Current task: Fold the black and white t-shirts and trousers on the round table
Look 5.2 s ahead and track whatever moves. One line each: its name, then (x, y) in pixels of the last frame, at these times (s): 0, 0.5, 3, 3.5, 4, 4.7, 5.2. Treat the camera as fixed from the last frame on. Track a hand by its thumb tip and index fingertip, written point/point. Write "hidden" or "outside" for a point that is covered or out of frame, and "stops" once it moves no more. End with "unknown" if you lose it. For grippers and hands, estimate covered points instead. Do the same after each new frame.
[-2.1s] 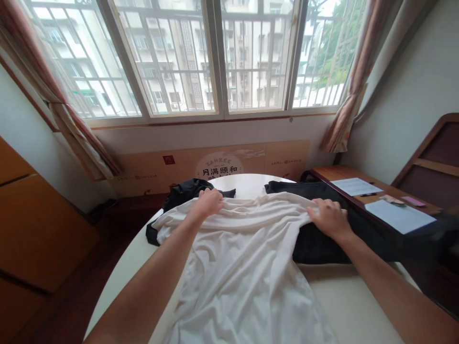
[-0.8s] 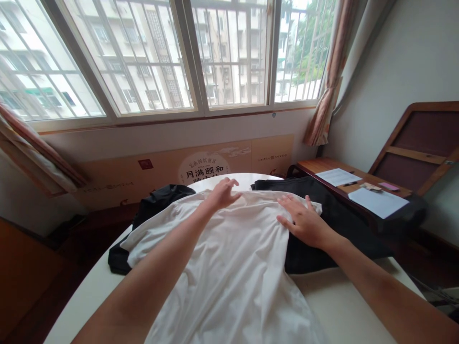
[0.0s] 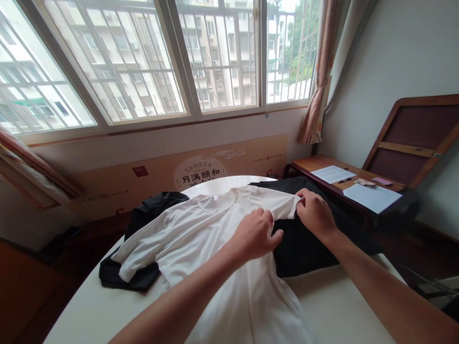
white t-shirt: (226, 258) (218, 261) (234, 287) (237, 287) (234, 286) (230, 287) (229, 288)
left hand: (276, 229)/(271, 223) (269, 234)/(267, 235) unknown
right hand: (299, 201)/(295, 200) (281, 212)/(285, 206) (290, 204)/(290, 196) (294, 210)/(291, 192) (295, 209)/(289, 200) stops

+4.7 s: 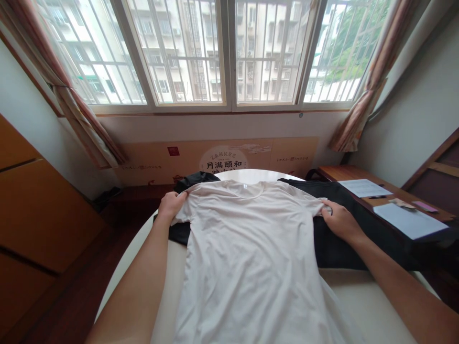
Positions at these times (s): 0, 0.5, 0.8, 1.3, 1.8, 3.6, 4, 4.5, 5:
right hand: (323, 208)/(320, 201) (323, 208)/(319, 201) (322, 208)/(318, 202) (322, 208)/(318, 202) (322, 208)/(318, 202) (329, 201)/(327, 195) (275, 197)/(276, 189) (307, 196)/(306, 196) (320, 211)/(324, 212)

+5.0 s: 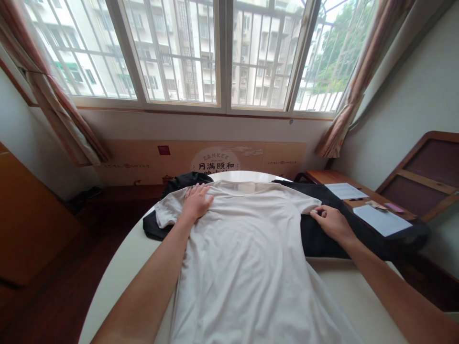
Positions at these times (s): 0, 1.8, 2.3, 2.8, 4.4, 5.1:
white t-shirt: (245, 260) hidden hidden (249, 273) (248, 263) (251, 247)

